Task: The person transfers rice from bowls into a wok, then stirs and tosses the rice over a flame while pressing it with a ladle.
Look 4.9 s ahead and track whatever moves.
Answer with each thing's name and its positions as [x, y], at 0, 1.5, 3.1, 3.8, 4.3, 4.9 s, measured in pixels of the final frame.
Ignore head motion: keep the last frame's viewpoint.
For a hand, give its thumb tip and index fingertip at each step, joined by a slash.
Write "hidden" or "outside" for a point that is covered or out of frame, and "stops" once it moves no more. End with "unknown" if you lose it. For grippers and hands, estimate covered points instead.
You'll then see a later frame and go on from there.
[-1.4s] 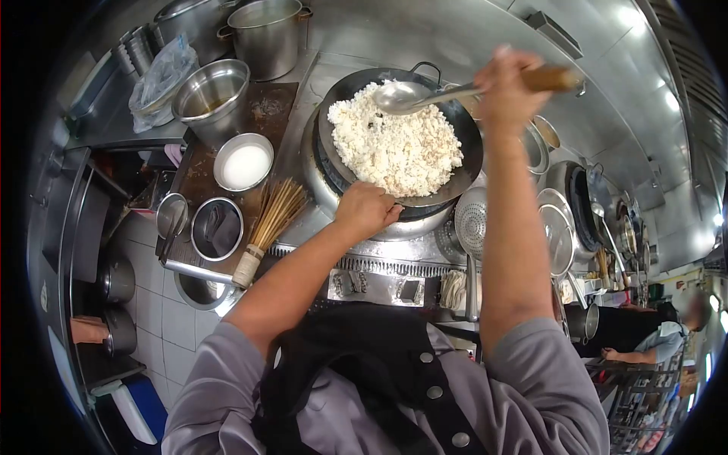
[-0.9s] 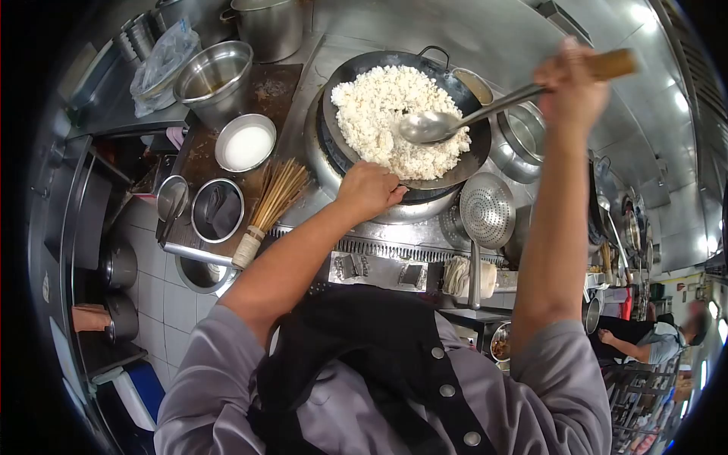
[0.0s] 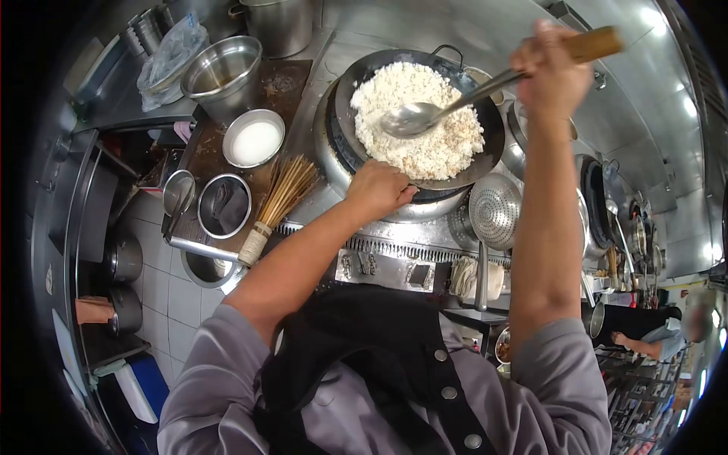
steel ladle with wooden handle: [489, 88] [538, 162] [506, 109] [495, 79] [498, 71] [542, 145]
heap of white rice: [417, 122] [440, 128] [429, 128] [438, 117] [442, 117] [452, 130]
right hand: [540, 27]/[548, 38] [606, 133]/[601, 153] [574, 53]/[574, 62] [534, 24]/[542, 37] [520, 7]/[527, 33] [584, 83]/[587, 100]

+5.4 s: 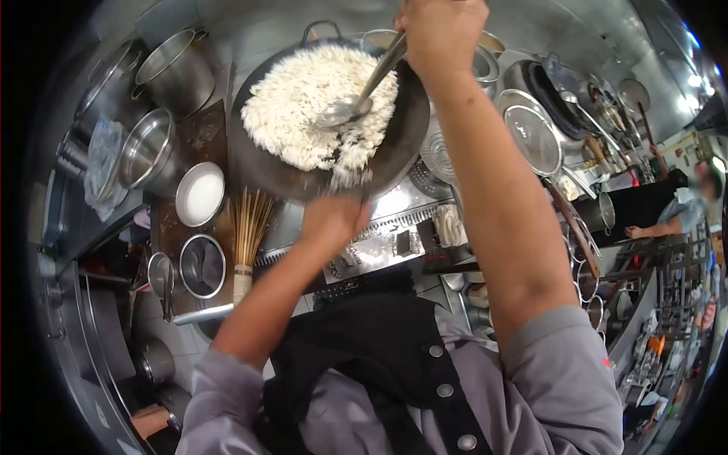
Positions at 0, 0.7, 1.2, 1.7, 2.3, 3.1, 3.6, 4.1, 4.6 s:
black wok: [330, 122] [325, 98] [322, 97] [329, 96] [336, 113] [311, 150] [302, 132] [303, 120] [308, 118]
steel ladle with wooden handle: [384, 66] [388, 23] [305, 36] [440, 20] [404, 76] [356, 28] [308, 51] [289, 93] [319, 68]
heap of white rice: [318, 108] [308, 97] [302, 86] [318, 95] [329, 107] [288, 134] [270, 132] [279, 142] [291, 122]
left hand: [367, 211]/[346, 221] [351, 163]/[333, 170] [351, 162]/[332, 169] [351, 163]/[333, 170] [368, 170]/[350, 182] [343, 255]/[324, 259] [321, 219]/[299, 224] [333, 195]/[314, 202] [334, 214]/[315, 221]
right hand: outside outside outside outside outside/[437, 7] outside unknown

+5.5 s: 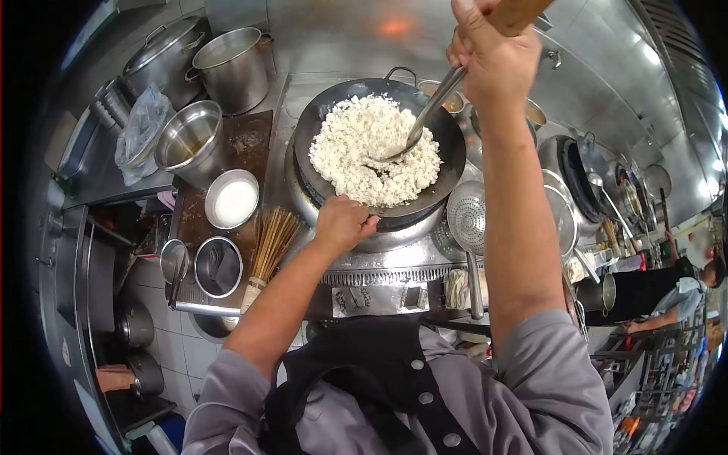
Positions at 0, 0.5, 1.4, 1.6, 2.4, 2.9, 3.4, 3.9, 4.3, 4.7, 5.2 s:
black wok: [379, 147] [382, 148] [377, 202] [374, 200] [375, 200] [386, 197] [382, 200] stops
steel ladle with wooden handle: [440, 94] [427, 260] stops
heap of white rice: [373, 150] [375, 148] [378, 206] [375, 204] [375, 205] [385, 202] [382, 203] stops
left hand: [374, 217]/[359, 219] [377, 222]/[357, 221] [377, 311]/[368, 322] [377, 311]/[368, 321] [377, 311]/[368, 321] [380, 304]/[367, 313] [376, 307]/[362, 316] [371, 307]/[361, 315] stops
right hand: [448, 7]/[461, 20] [433, 284]/[437, 264] [439, 311]/[441, 301] [438, 309]/[439, 300] [437, 308]/[437, 302] [437, 314]/[440, 306] [439, 311]/[440, 310] [440, 312]/[440, 310] [443, 309]/[444, 308] [442, 308]/[443, 308] [442, 317]/[444, 316]

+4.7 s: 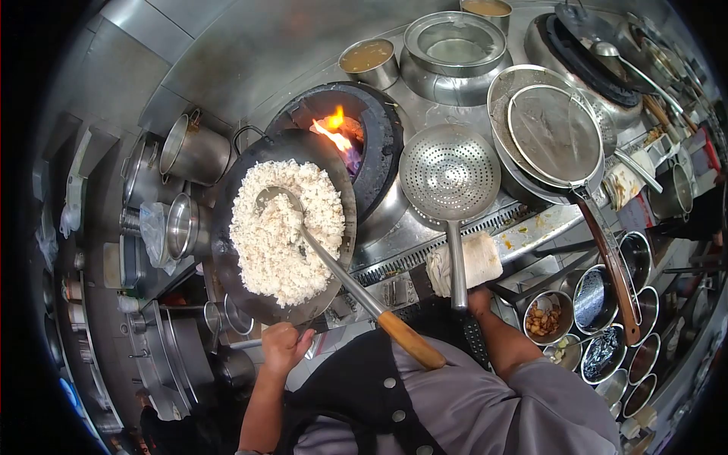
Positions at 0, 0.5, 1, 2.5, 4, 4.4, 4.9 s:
black wok: [284, 227] [284, 228] [250, 199] [232, 234] [238, 202] [241, 200] [244, 197]
steel ladle with wooden handle: [340, 274] [340, 274] [307, 227] [355, 295] [276, 200] [301, 191] [292, 169]
heap of white rice: [286, 231] [286, 231] [271, 186] [243, 230] [253, 203] [249, 205] [260, 194]
left hand: [311, 331]/[292, 343] [309, 332]/[291, 343] [296, 256]/[283, 260] [300, 282]/[293, 287] [297, 247]/[291, 251] stops
right hand: [464, 282]/[468, 280] [456, 297]/[463, 294] [316, 277]/[308, 255] [384, 381]/[384, 345] [278, 238]/[284, 224] [302, 236]/[307, 223] [290, 195]/[295, 186]

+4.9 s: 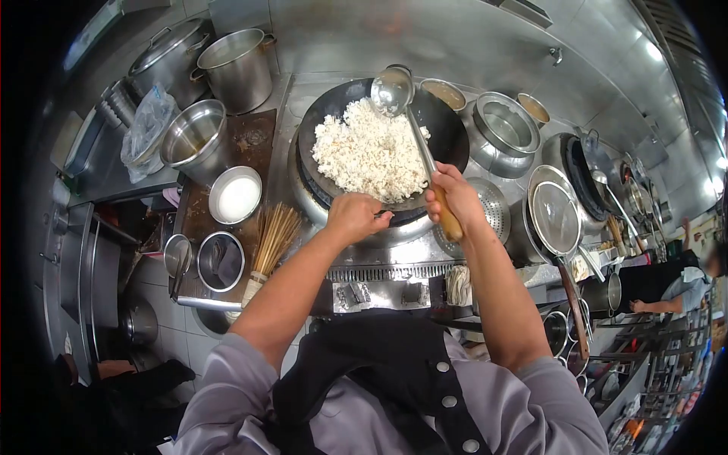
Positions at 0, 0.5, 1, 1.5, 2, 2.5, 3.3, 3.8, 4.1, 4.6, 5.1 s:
black wok: [383, 146] [384, 146] [390, 159] [384, 158] [381, 168] [382, 159] [378, 150] [378, 150] [378, 150] [378, 150] [387, 166]
steel ladle with wooden handle: [423, 151] [416, 158] [447, 254] [445, 265] [441, 270] [470, 242] [421, 197] [404, 218] [409, 231] [416, 224] [426, 234]
heap of white rice: [371, 151] [371, 153] [383, 164] [371, 170] [375, 170] [375, 175] [363, 161] [368, 161] [368, 161] [375, 164] [383, 162]
left hand: [389, 214]/[372, 214] [389, 214]/[371, 214] [401, 231]/[381, 235] [395, 229]/[375, 230] [402, 242]/[380, 243] [393, 227]/[374, 227] [384, 239]/[378, 218] [330, 292]/[325, 274] [299, 288]/[294, 274] [375, 229]/[370, 217] [400, 252]/[381, 256]
right hand: [434, 170]/[430, 166] [425, 189]/[424, 181] [482, 320]/[482, 289] [479, 344]/[482, 310] [482, 337]/[479, 305] [479, 332]/[487, 297] [434, 255]/[438, 227] [432, 267]/[424, 243] [435, 278]/[426, 252] [433, 283]/[434, 255] [455, 304]/[458, 274]

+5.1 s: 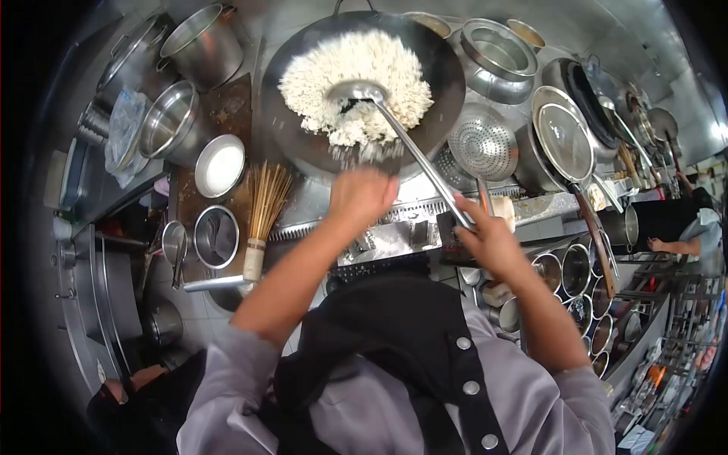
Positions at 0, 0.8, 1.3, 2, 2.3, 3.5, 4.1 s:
black wok: [363, 93] [358, 92] [359, 103] [357, 93] [352, 112] [351, 79] [350, 78]
steel ladle with wooden handle: [421, 162] [434, 178] [438, 154] [448, 175] [473, 140] [408, 123] [440, 110]
heap of white rice: [355, 88] [349, 112] [362, 94] [355, 118] [358, 109] [335, 90] [339, 83]
left hand: [394, 186]/[374, 195] [390, 177]/[368, 188] [386, 205]/[364, 212] [389, 173]/[366, 181] [381, 209]/[354, 218] [376, 144]/[359, 152] [375, 143]/[358, 152]
right hand: [465, 239]/[464, 203] [483, 236]/[471, 204] [476, 220]/[465, 191] [499, 240]/[485, 207] [513, 246]/[499, 206] [425, 178]/[428, 150] [462, 174]/[457, 145]

